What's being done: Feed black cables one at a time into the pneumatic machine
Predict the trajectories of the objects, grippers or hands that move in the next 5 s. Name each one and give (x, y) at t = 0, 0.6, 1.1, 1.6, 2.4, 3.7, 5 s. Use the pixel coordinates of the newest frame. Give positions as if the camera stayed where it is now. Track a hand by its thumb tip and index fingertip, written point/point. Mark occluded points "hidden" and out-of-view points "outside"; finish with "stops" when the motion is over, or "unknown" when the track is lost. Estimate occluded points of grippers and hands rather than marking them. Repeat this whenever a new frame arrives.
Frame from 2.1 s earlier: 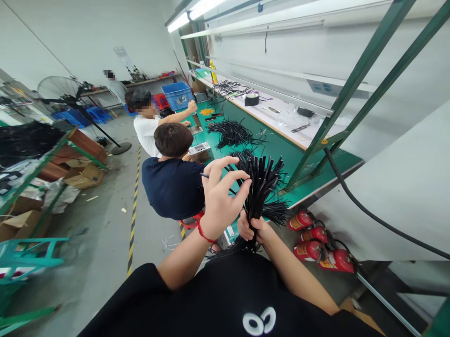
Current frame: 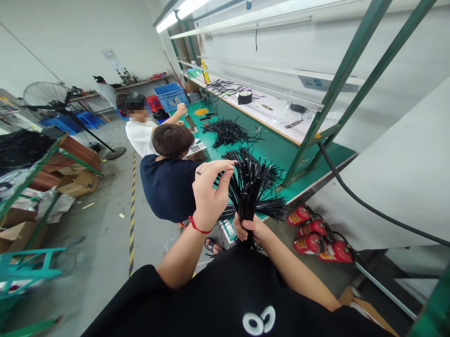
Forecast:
bundle of black cables: (247, 198) (255, 198) (253, 197) (256, 197) (254, 197) (247, 201) (242, 188)
left hand: (230, 169)/(234, 171) (245, 187)/(254, 185) (242, 179)/(249, 174) (250, 180)/(252, 180) (245, 177)/(246, 182) (238, 177)/(238, 181) (255, 195)/(250, 199)
right hand: (243, 223)/(240, 228) (238, 213)/(240, 219) (242, 215)/(245, 223) (247, 217)/(247, 224) (245, 216)/(245, 222) (238, 222)/(242, 229) (233, 216)/(238, 215)

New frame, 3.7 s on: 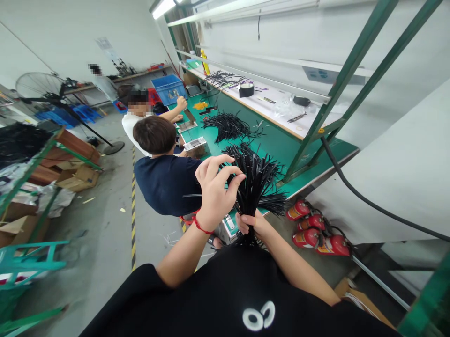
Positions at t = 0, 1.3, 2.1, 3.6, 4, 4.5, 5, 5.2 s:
bundle of black cables: (249, 197) (243, 183) (259, 184) (252, 188) stops
left hand: (240, 172)/(240, 176) (257, 191)/(252, 194) (255, 183)/(228, 157) (243, 166)/(243, 161) (256, 180)/(258, 168) (252, 178)/(252, 177) (248, 185)/(245, 184) (249, 187)/(246, 187)
right hand: (239, 217)/(243, 224) (234, 211)/(239, 210) (237, 202)/(246, 213) (234, 203)/(240, 210) (234, 205)/(241, 211) stops

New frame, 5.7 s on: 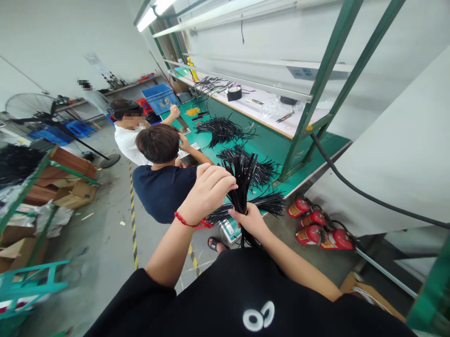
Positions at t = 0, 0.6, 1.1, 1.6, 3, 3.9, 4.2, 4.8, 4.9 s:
bundle of black cables: (240, 195) (239, 195) (237, 197) (244, 199) (249, 200) (250, 198) (247, 198) stops
left hand: (236, 183)/(235, 187) (232, 172)/(231, 175) (218, 165)/(223, 167) (233, 193)/(231, 194) (231, 188)/(242, 191) (242, 190)/(244, 186) (240, 184)/(239, 186) (235, 180)/(239, 178) (235, 181)/(239, 176)
right hand: (228, 211)/(236, 216) (228, 212)/(236, 217) (228, 215)/(236, 220) (238, 212)/(242, 214) (241, 207)/(244, 211) (241, 206)/(243, 208) (241, 207)/(243, 210) stops

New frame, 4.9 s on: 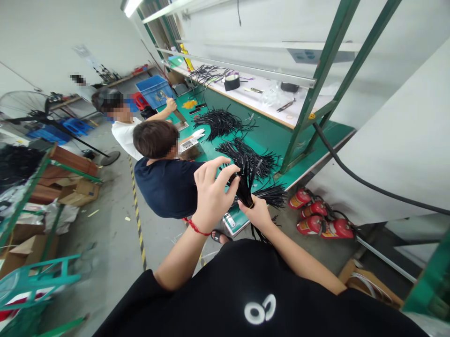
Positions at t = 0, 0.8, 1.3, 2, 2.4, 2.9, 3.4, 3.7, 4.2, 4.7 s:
bundle of black cables: (244, 191) (246, 190) (245, 194) (243, 195) (242, 195) (241, 195) (241, 195) (246, 197) stops
left hand: (233, 176)/(237, 171) (234, 183)/(239, 180) (234, 183)/(237, 183) (228, 181)/(233, 172) (231, 181)/(233, 183) (222, 181)/(225, 184) (221, 180)/(224, 183) (217, 168)/(225, 172) (235, 178)/(237, 176) (235, 176)/(235, 178)
right hand: (239, 202)/(241, 206) (240, 200)/(242, 203) (240, 203)/(242, 207) (239, 204)/(241, 207) (239, 205)/(241, 206) (238, 205)/(239, 206) (237, 206)/(240, 208) (238, 210)/(246, 214) (237, 214)/(246, 216) (234, 215)/(244, 217)

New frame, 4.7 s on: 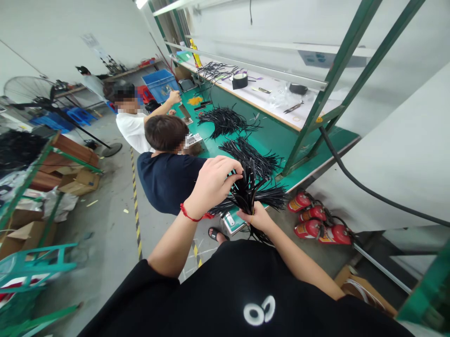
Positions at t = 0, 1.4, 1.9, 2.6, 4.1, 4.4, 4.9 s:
bundle of black cables: (247, 199) (249, 203) (247, 205) (247, 203) (258, 197) (261, 196) (263, 195)
left hand: (240, 174)/(240, 176) (242, 187)/(250, 188) (239, 192)/(242, 196) (237, 176)/(238, 182) (248, 168)/(247, 173) (251, 167)/(255, 164) (259, 172)/(261, 175)
right hand: (235, 213)/(244, 216) (235, 217)/(245, 222) (234, 222)/(244, 226) (236, 224)/(243, 226) (258, 223)/(257, 224) (259, 225)/(260, 225) (259, 222)/(261, 222)

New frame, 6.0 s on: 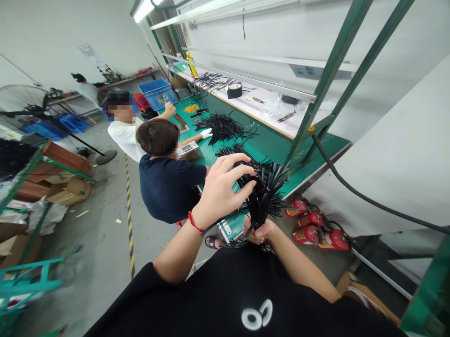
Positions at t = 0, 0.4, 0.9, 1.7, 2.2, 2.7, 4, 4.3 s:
bundle of black cables: (259, 206) (259, 207) (259, 208) (271, 211) (271, 212) (266, 212) (266, 212) (252, 207)
left hand: (252, 180)/(255, 178) (250, 182)/(253, 185) (246, 175)/(251, 177) (258, 188)/(266, 181) (263, 188)/(266, 192) (259, 182)/(262, 185) (257, 185)/(255, 187) (213, 159)/(221, 164)
right hand: (257, 234)/(256, 234) (255, 233)/(255, 239) (256, 233)/(256, 238) (276, 245)/(270, 241) (274, 243)/(268, 239) unknown

